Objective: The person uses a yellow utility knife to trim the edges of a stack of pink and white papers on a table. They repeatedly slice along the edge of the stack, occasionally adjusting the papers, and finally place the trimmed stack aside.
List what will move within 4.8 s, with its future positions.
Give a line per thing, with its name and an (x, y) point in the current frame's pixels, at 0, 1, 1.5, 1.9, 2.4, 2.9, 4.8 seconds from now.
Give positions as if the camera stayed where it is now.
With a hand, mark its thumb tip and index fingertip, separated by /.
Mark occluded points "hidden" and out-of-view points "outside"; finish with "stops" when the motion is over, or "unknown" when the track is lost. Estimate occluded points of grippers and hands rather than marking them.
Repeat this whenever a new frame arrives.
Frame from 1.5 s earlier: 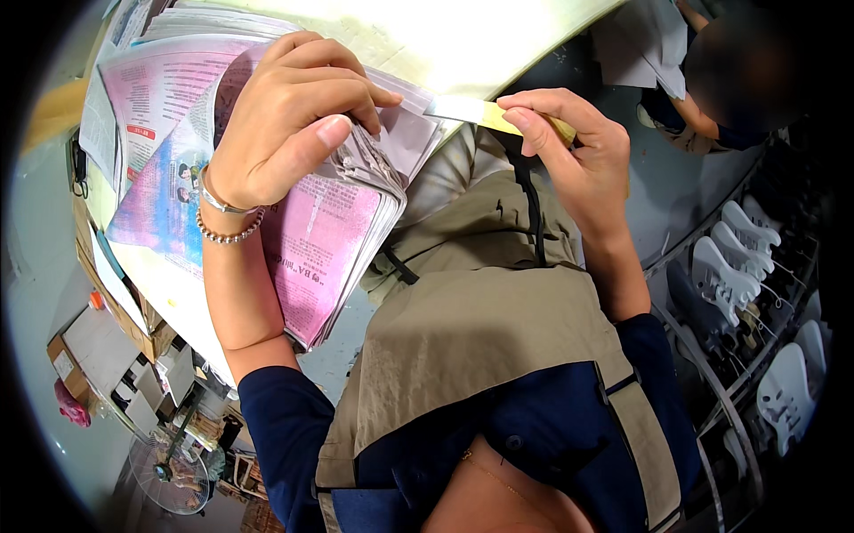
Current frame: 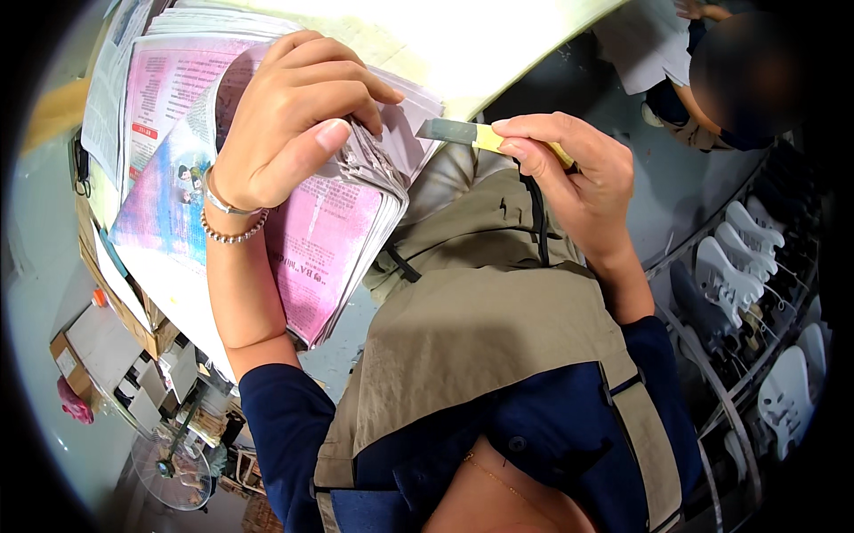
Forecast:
yellow utility knife: (488, 139) (495, 130) (498, 127) (479, 21) outside stops
stack of pink printed newspapers: (251, 184) (252, 182) (253, 182) (251, 182) (239, 201) (221, 200) (236, 174)
left hand: (354, 140)/(348, 123) (353, 143)/(348, 128) (358, 140)/(352, 126) (348, 136)/(355, 116) (249, 82)/(371, 57) (181, 55)/outside (118, 271)/(126, 226)
right hand: (504, 143)/(503, 127) (517, 127)/(510, 113) (521, 125)/(513, 111) (492, 22)/(486, 12) (386, 201)/(358, 173) (296, 231)/(301, 193) outside

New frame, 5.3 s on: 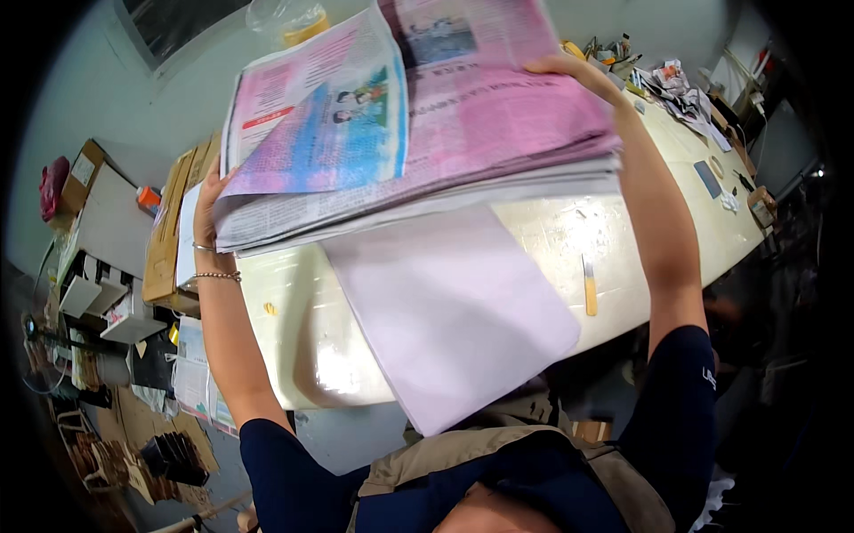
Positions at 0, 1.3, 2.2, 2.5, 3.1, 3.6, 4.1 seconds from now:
stack of pink printed newspapers: (414, 127) (402, 118) (392, 124) (369, 136) (397, 126) (377, 148) (377, 148)
white masking tape roll: hidden (505, 80) (452, 103) (436, 103) (450, 108) (454, 110) (460, 126)
left hand: (229, 172)/(238, 142) (417, 118)/(411, 99) (344, 121)/(340, 96) (375, 134)/(364, 116) (421, 176)/(418, 139) (419, 172)/(429, 144) (508, 269)/(520, 232)
right hand: (517, 65)/(501, 71) (497, 95)/(501, 94) (442, 121)/(442, 115) (425, 126)/(427, 119) (445, 163)/(437, 115) (452, 155)/(446, 114) (573, 277)/(586, 274)

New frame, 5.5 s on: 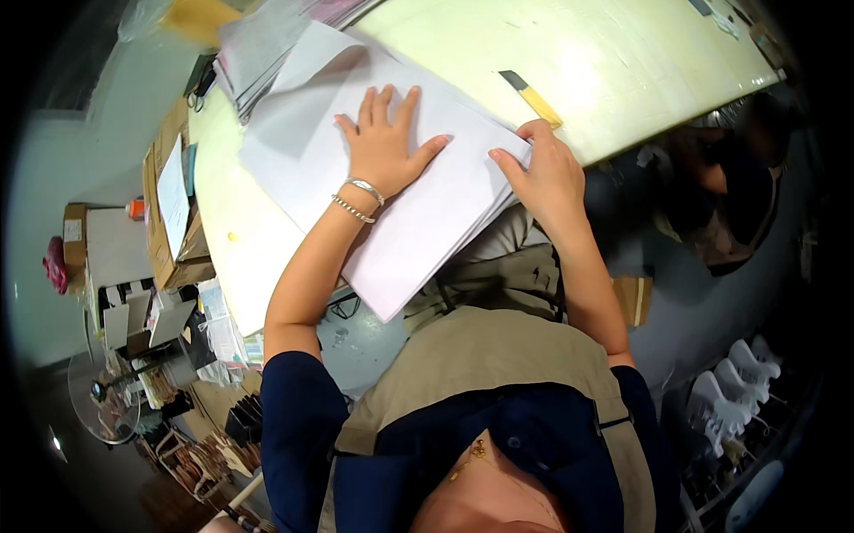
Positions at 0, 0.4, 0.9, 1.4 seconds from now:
left hand: (442, 143)/(414, 90) (452, 156)/(437, 103) (442, 115)/(418, 69) (464, 115)/(481, 79)
right hand: (492, 155)/(521, 131) (503, 216)/(518, 208) (514, 215)/(508, 212) (505, 221)/(499, 203)

